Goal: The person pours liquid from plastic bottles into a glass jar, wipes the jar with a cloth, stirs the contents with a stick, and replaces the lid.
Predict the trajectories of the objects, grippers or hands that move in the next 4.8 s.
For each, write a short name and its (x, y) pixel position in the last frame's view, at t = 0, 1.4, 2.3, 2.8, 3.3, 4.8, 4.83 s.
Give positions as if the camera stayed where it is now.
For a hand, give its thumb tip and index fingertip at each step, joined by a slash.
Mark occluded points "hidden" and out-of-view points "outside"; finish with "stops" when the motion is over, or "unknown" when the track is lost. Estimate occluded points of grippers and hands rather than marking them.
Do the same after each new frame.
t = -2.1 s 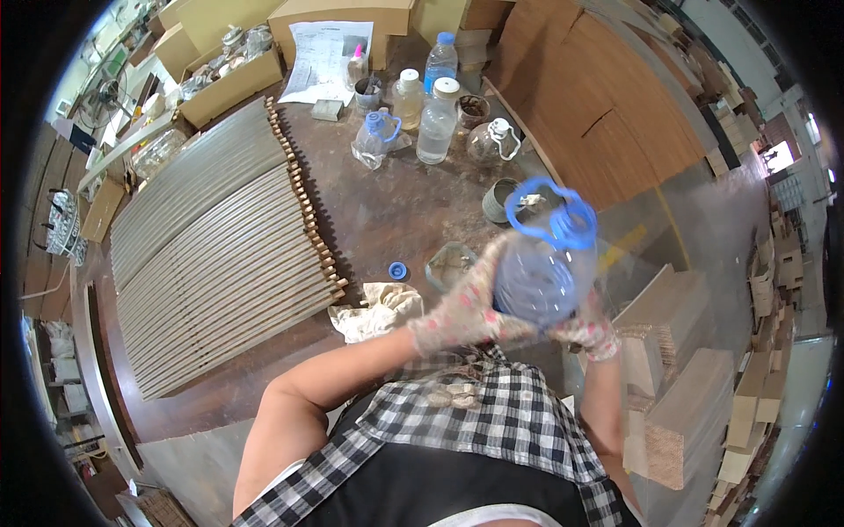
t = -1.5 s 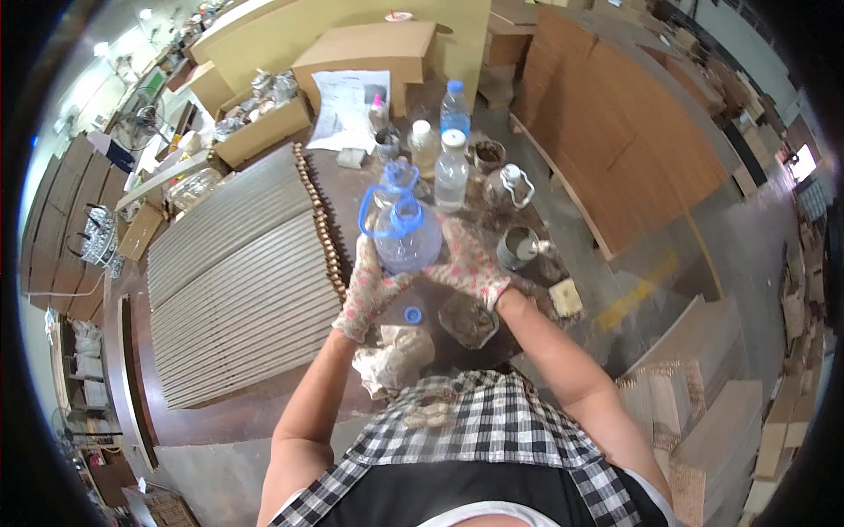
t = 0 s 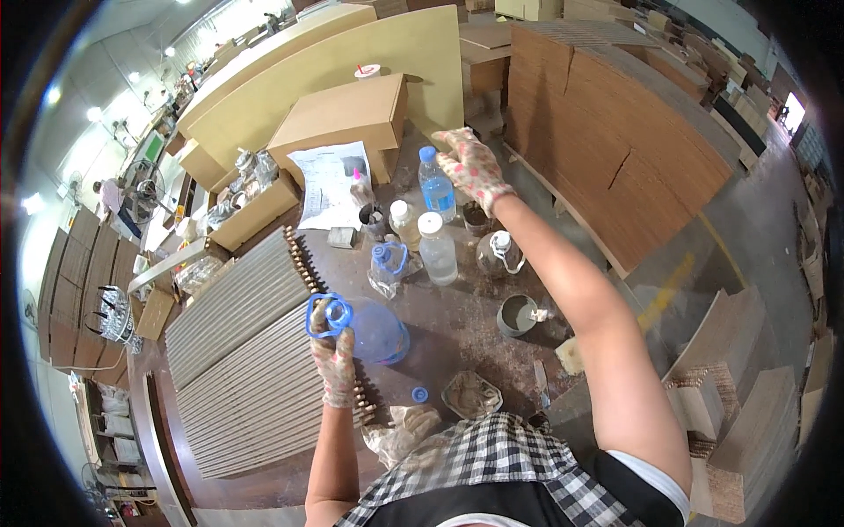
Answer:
large plastic bottle with blue handle: (369, 329) (369, 333) (369, 333) (366, 332) (347, 337) (488, 311) (483, 315)
small plastic bottle with blue label: (437, 187) (467, 411) (339, 409) (339, 363) (284, 388) (418, 375) (418, 375)
small blue bottle cap: (427, 154) (464, 426) hidden hidden hidden hidden hidden
left hand: (347, 329)/(327, 304) (457, 446)/(445, 399) (327, 439)/(339, 374) (348, 389)/(320, 332) (283, 423)/(264, 346) (405, 420)/(389, 363) (406, 420)/(389, 363)
right hand: (438, 155)/(436, 138) (444, 454)/(444, 413) (427, 346)/(417, 296) (399, 352)/(392, 294) (423, 318)/(390, 310) (657, 232)/(618, 164) (655, 235)/(615, 162)

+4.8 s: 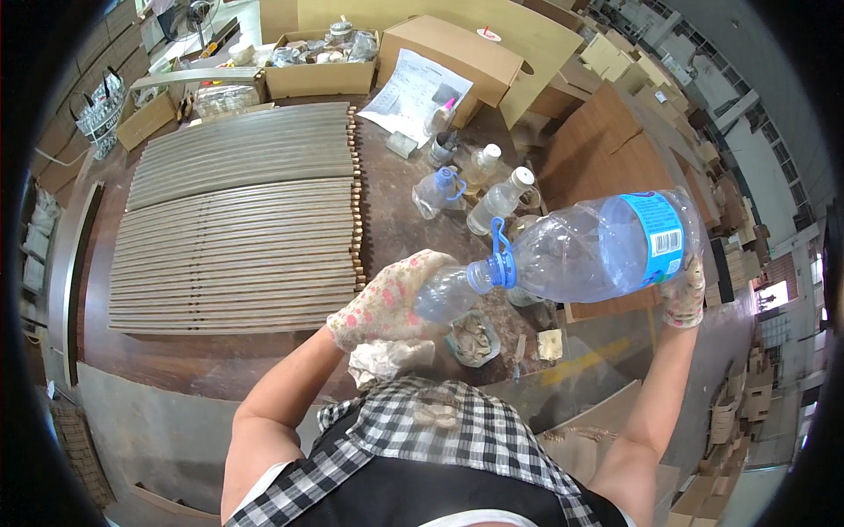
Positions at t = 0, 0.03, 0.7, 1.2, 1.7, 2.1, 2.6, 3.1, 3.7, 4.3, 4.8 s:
large plastic bottle with blue handle: (591, 250) (591, 251) (606, 247) (613, 236) (559, 248) (466, 242) (445, 223) (431, 226) stops
small plastic bottle with blue label: (446, 295) (446, 295) (450, 303) (448, 306) (428, 299) (416, 281) (412, 264) (399, 284) (435, 333) (451, 332) (407, 350)
small blue bottle cap: hidden hidden hidden hidden hidden hidden (473, 275) (453, 277) (503, 304) (504, 306) (523, 296)
left hand: (446, 329)/(455, 265) (447, 330)/(455, 266) (450, 334)/(462, 275) (450, 337)/(459, 277) (440, 334)/(443, 266) (437, 326)/(427, 221) (433, 288)/(424, 219) (417, 320)/(406, 251) (439, 365)/(463, 303) (466, 365)/(490, 291) (376, 380)/(430, 328)
right hand: (695, 257)/(679, 213) (696, 256)/(680, 211) (718, 253)/(701, 191) (725, 229)/(717, 141) (677, 233)/(644, 200) (506, 255)/(488, 234) (453, 251)/(461, 223) (444, 282)/(449, 269) (498, 320)/(482, 293) (498, 323)/(492, 282) (516, 316)/(515, 274)

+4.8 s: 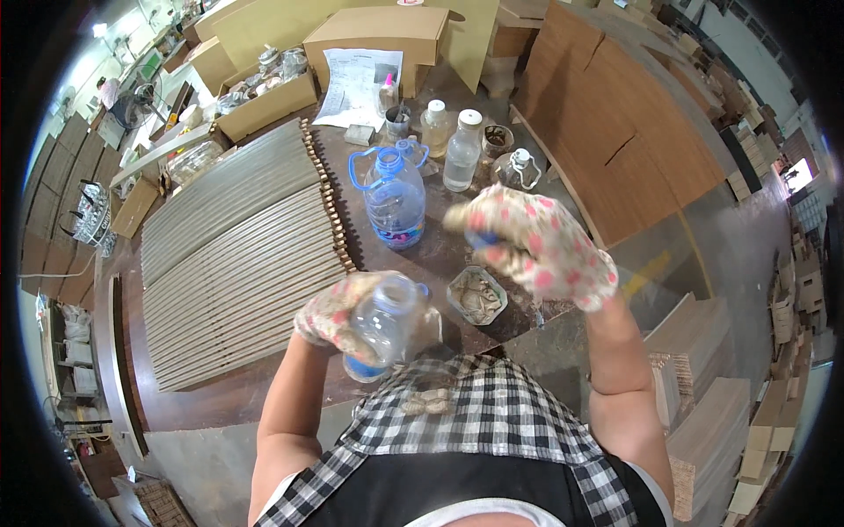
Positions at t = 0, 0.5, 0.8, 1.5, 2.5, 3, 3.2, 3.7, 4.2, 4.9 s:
small plastic bottle with blue label: (384, 325) (311, 344) (313, 360) (389, 354) (410, 336) stops
small blue bottle cap: (483, 238) (466, 242) stops
stained cream rag: (425, 332) (425, 332) (388, 342) (431, 282) (442, 285) (442, 285) (442, 285) (442, 285) (442, 285) (479, 308)
left hand: (354, 360)/(408, 298) (319, 378)/(314, 306) (328, 382)/(313, 322) (410, 366)/(386, 323) (379, 370)/(366, 350) (480, 380)/(485, 369) (517, 353)/(522, 342) (593, 298)/(595, 295) (545, 313)/(538, 303) (470, 345)/(440, 342)
right hand: (474, 262)/(453, 218) (451, 255)/(456, 226) (392, 348)/(384, 321) (446, 295)/(446, 269) (485, 323)/(484, 307) (563, 303)/(568, 301) (607, 272)/(612, 257) (603, 261)/(599, 257) (582, 262)/(576, 261) (614, 226)/(606, 221)

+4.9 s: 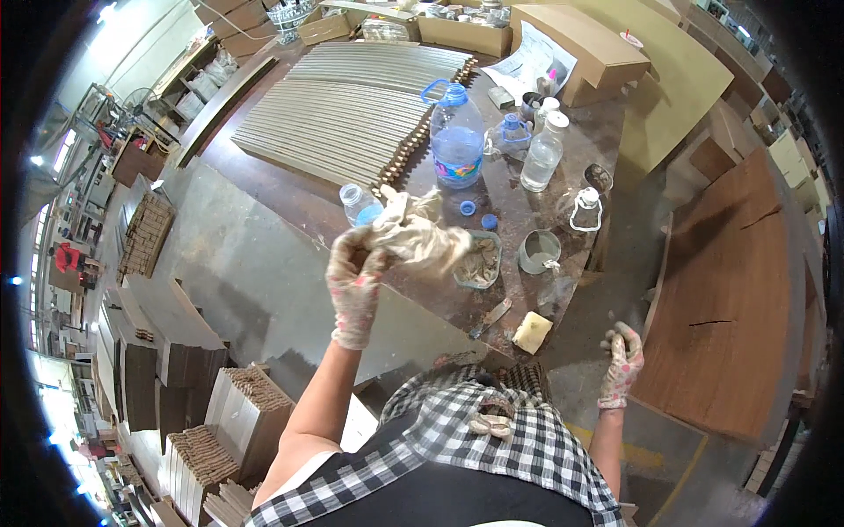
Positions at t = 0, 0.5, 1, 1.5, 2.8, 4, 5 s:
stained cream rag: (415, 235) (378, 326) (411, 361) (443, 381) (372, 431) (372, 431) hidden
white cloth: hidden hidden (354, 495) (354, 495) (329, 501) (375, 466) (354, 381)
left hand: (381, 248)/(369, 227) (326, 317)/(323, 292) (344, 374)/(338, 363) (394, 429)/(392, 425) (340, 507)/(350, 491) (374, 415)/(379, 412) (365, 362)/(377, 351)
right hand: (617, 336)/(616, 325) (394, 341)/(390, 321) (414, 356)/(410, 352) (418, 388)/(425, 389) (390, 464)/(364, 467) (402, 432)/(399, 409) (393, 353)/(404, 336)

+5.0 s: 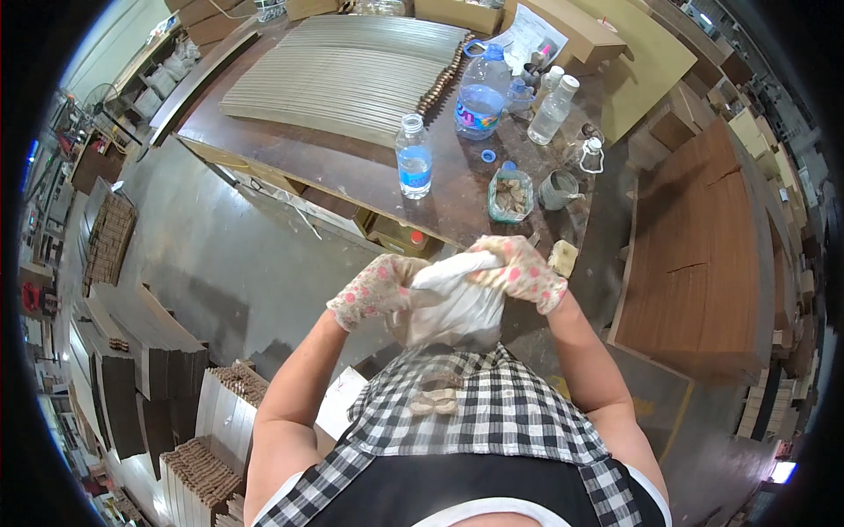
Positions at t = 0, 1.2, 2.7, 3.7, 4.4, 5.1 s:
white cloth: (452, 300) (498, 207) (499, 215) (513, 214) (538, 170) (529, 171)
left hand: (431, 297)/(440, 285) (443, 223)/(437, 203) (486, 232)/(490, 219) (499, 231)/(500, 223) (505, 176)/(502, 152) (510, 185)/(523, 163)
right hand: (468, 278)/(471, 263) (541, 221)/(548, 202) (509, 250)/(501, 242) (528, 241)/(527, 228) (541, 198)/(550, 200) (512, 211)/(523, 216)

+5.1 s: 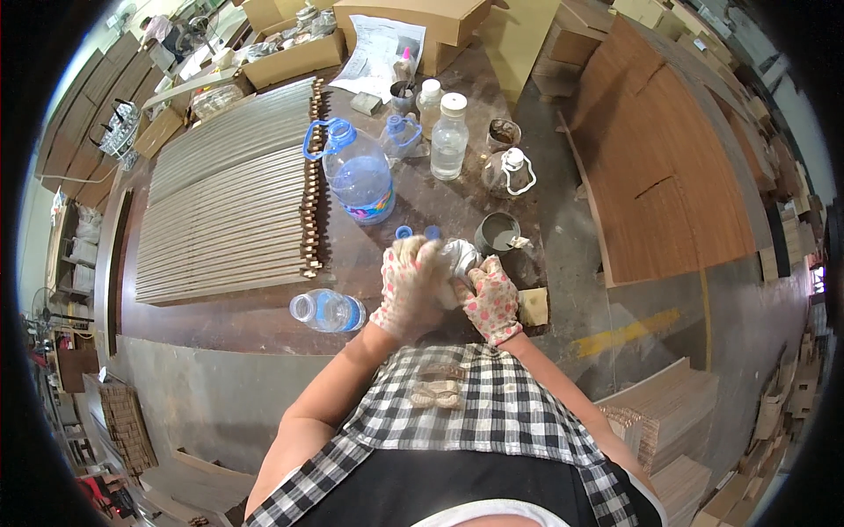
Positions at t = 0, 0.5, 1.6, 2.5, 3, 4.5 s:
white cloth: (455, 263) (451, 262) (445, 271) (445, 278) stops
left hand: (442, 268)/(444, 241) (443, 308)/(453, 277) (444, 324)/(448, 302) (436, 319)/(439, 289) (432, 312)/(430, 274) (438, 327)/(442, 305)
right hand: (458, 286)/(472, 282) (463, 282)/(459, 261) (451, 322)/(450, 295) (463, 294)/(464, 277) (466, 283)/(459, 265) (472, 289)/(463, 276)

